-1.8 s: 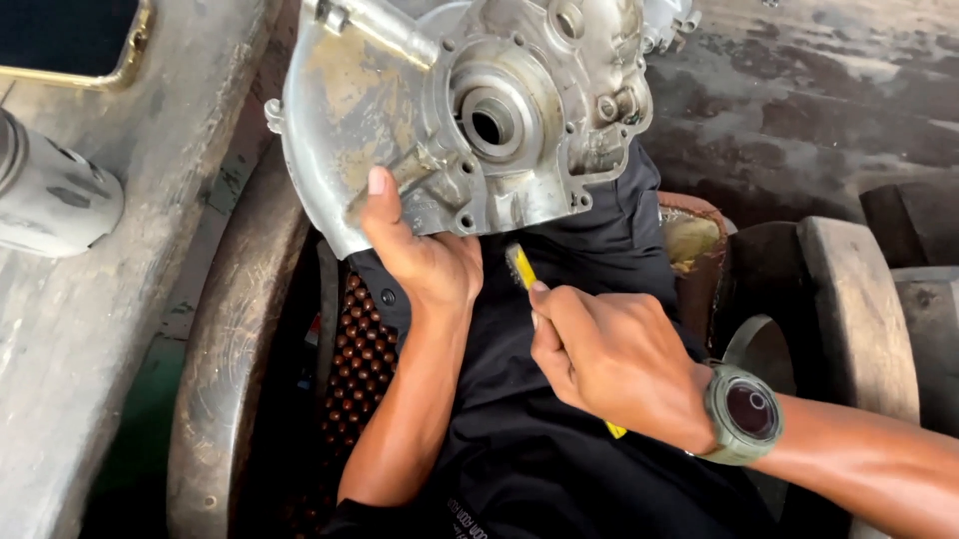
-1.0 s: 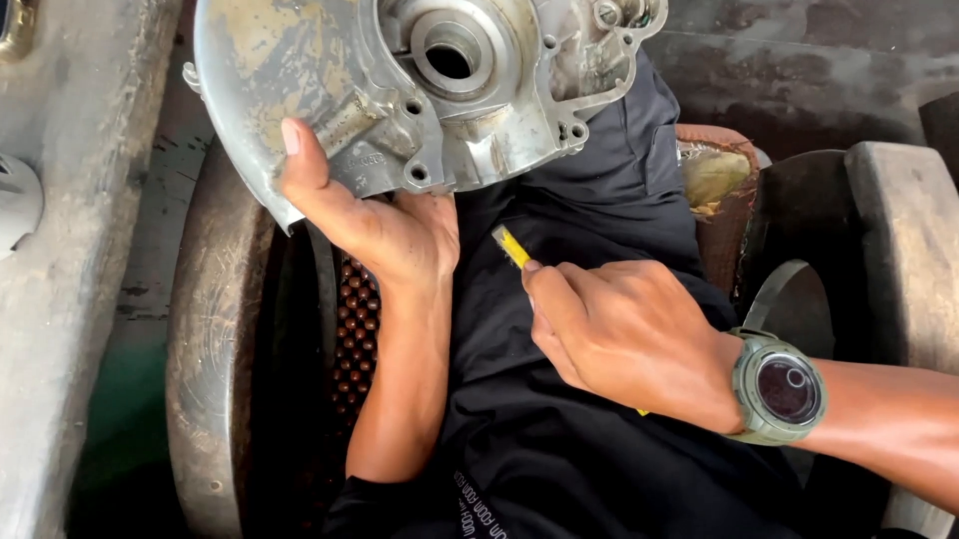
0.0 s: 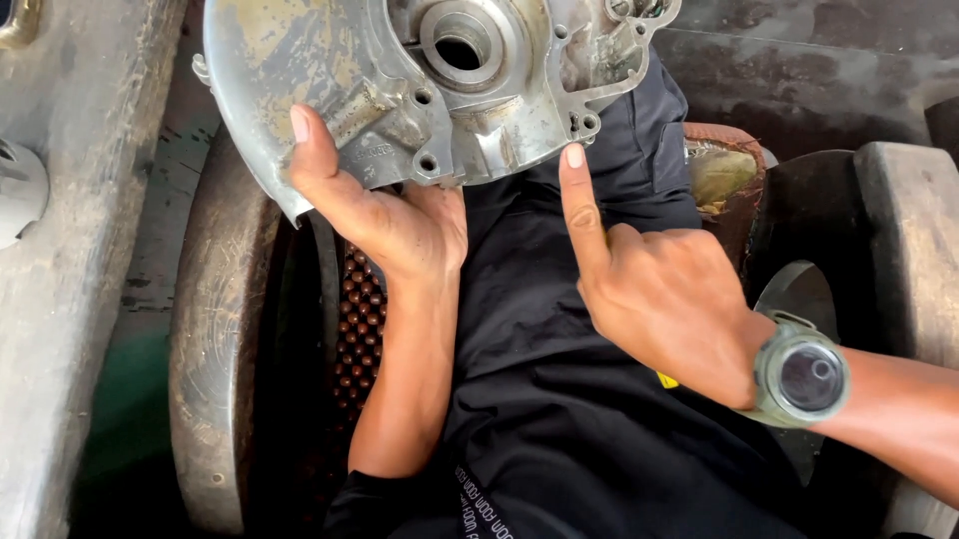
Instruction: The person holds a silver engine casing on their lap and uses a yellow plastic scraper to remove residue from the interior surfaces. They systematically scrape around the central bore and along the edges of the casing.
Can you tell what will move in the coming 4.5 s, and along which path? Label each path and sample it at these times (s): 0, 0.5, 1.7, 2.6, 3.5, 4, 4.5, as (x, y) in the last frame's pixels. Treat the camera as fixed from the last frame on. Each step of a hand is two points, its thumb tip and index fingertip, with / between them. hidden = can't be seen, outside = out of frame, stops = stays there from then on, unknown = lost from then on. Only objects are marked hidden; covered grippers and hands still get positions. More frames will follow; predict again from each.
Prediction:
yellow brush-like scraper: (659, 373) (647, 371) (586, 280) (574, 239) (576, 257) (574, 247) (570, 249)
left hand: (299, 116)/(341, 41) (299, 117)/(340, 36) (302, 120)/(338, 41) (374, 130)/(428, 77) (401, 142)/(430, 104) stops
right hand: (598, 251)/(573, 161) (574, 265)/(552, 171) (562, 263)/(566, 222) (538, 211)/(552, 211) (544, 223)/(542, 213) (541, 219)/(548, 221) (538, 224)/(544, 226)

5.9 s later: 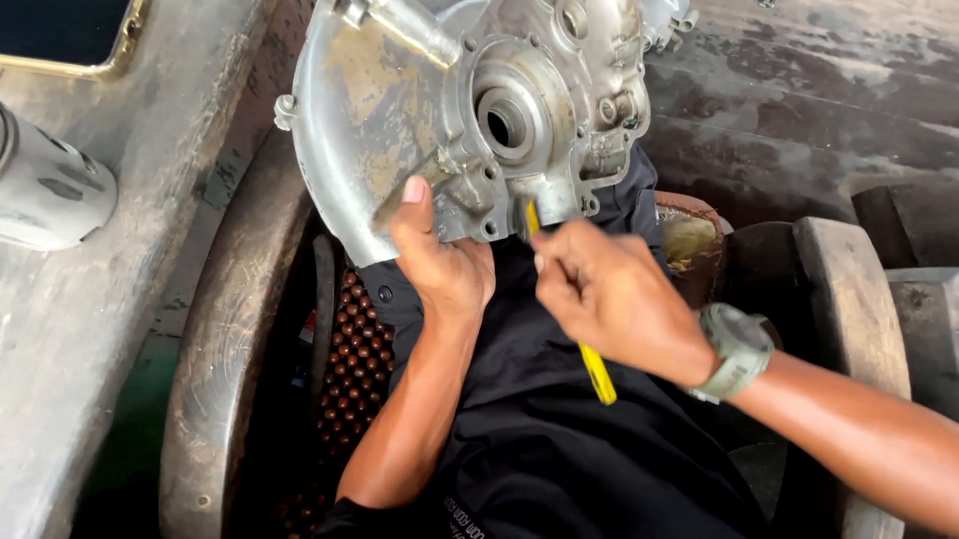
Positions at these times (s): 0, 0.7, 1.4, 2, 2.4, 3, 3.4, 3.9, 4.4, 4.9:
left hand: (417, 188)/(457, 156) (410, 186)/(452, 148) (415, 188)/(462, 158) (417, 191)/(460, 157) (417, 189)/(467, 162) (420, 191)/(463, 163) (420, 193)/(463, 160) (416, 191)/(462, 159) (430, 195)/(447, 158) (442, 197)/(445, 164)
right hand: (542, 272)/(544, 259) (539, 283)/(560, 291) (541, 284)/(549, 277) (546, 276)/(542, 257) (543, 280)/(555, 275) (545, 276)/(561, 282) (545, 276)/(557, 277) (542, 277)/(555, 276) (543, 251)/(541, 242) (539, 272)/(545, 281)

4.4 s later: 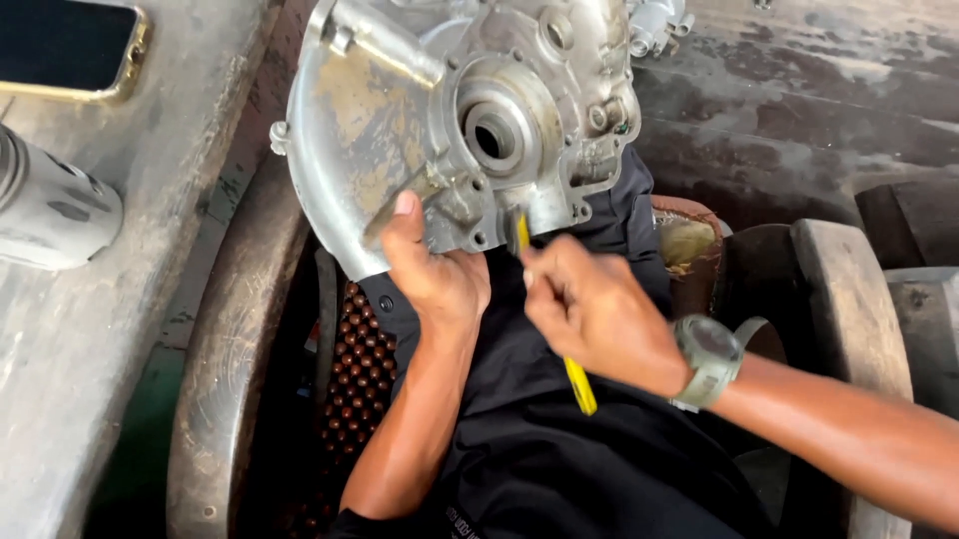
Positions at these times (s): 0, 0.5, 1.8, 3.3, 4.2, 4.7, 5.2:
silver engine casing: (468, 109) (469, 111) (466, 106) (478, 93) (532, 107) (530, 109) (528, 118)
yellow brush-like scraper: (553, 311) (552, 314) (616, 244) (772, 60) (820, 51) (820, 55) (810, 56)
left hand: (423, 202)/(439, 165) (435, 203)/(437, 171) (397, 196)/(441, 157) (319, 205)/(297, 119) (287, 209)/(289, 114) (269, 217)/(255, 122) (290, 216)/(279, 136)
right hand: (536, 255)/(534, 246) (533, 276)/(539, 285) (611, 200)/(612, 190) (791, 21)/(791, 13) outside outside/(830, 25) (837, 18)/outside

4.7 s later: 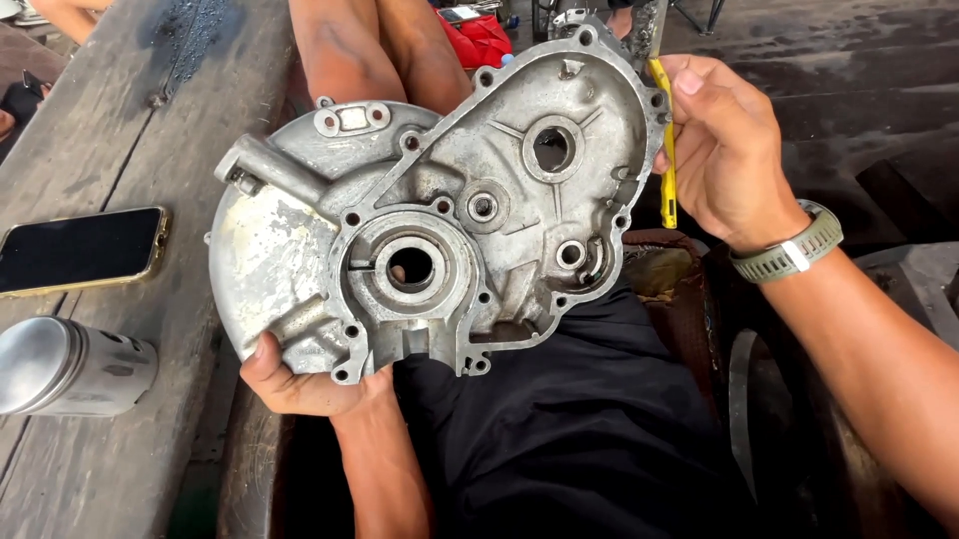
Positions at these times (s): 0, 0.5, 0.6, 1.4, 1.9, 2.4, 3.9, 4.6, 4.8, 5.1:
silver engine casing: (442, 214) (449, 217) (450, 215) (469, 211) (481, 209) (479, 210) (441, 212) (419, 215) (424, 213) (429, 211)
yellow brush-like scraper: (665, 120) (668, 117) (668, 116) (694, 116) (699, 117) (695, 111) (679, 48) (577, 169) (545, 197) (522, 229)
left hand: (258, 339)/(245, 267) (276, 333)/(266, 271) (278, 332)/(269, 272) (302, 329)/(302, 301) (324, 320)/(327, 287) (319, 324)/(320, 282) (316, 330)/(287, 262) (313, 326)/(286, 283) (324, 321)/(319, 323) (320, 314)/(322, 296)
right hand: (678, 78)/(667, 96) (673, 88)/(664, 70) (673, 87)/(666, 68) (691, 70)/(701, 46) (698, 71)/(717, 47) (691, 75)/(701, 53) (678, 67)/(694, 46) (585, 175)/(571, 157) (556, 202)/(538, 191) (507, 241)/(486, 234)

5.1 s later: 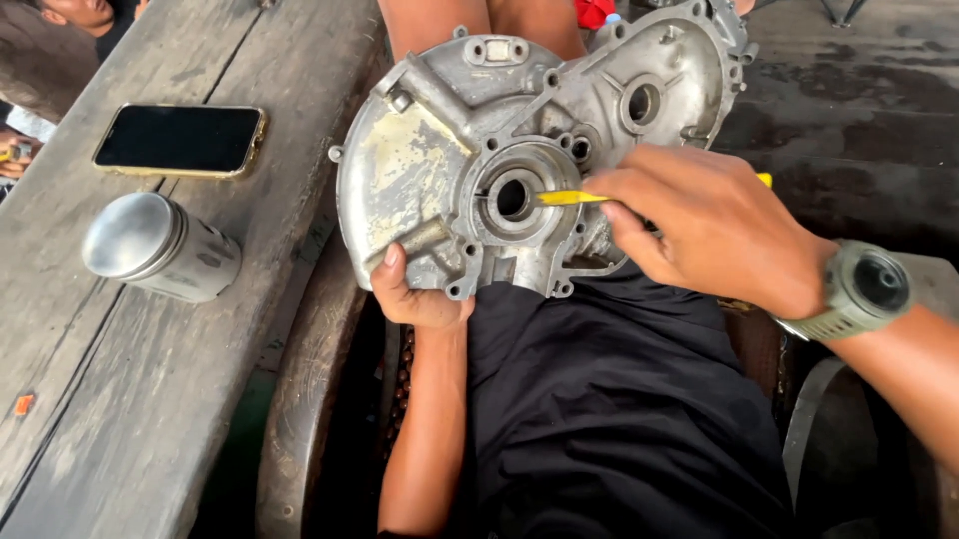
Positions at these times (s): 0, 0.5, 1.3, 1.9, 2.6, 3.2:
yellow brush-like scraper: (637, 190) (619, 181) (594, 189) (591, 175) (540, 227) (526, 237)
left hand: (395, 246)/(399, 229) (391, 245)/(395, 228) (435, 265)/(417, 265) (473, 271)/(426, 264) (417, 266)/(412, 256) (399, 260)/(400, 235)
right hand: (615, 201)/(594, 189) (628, 194)/(613, 171) (622, 199)/(621, 198) (623, 172)/(619, 179) (561, 247)/(579, 250) (549, 262)/(566, 279)

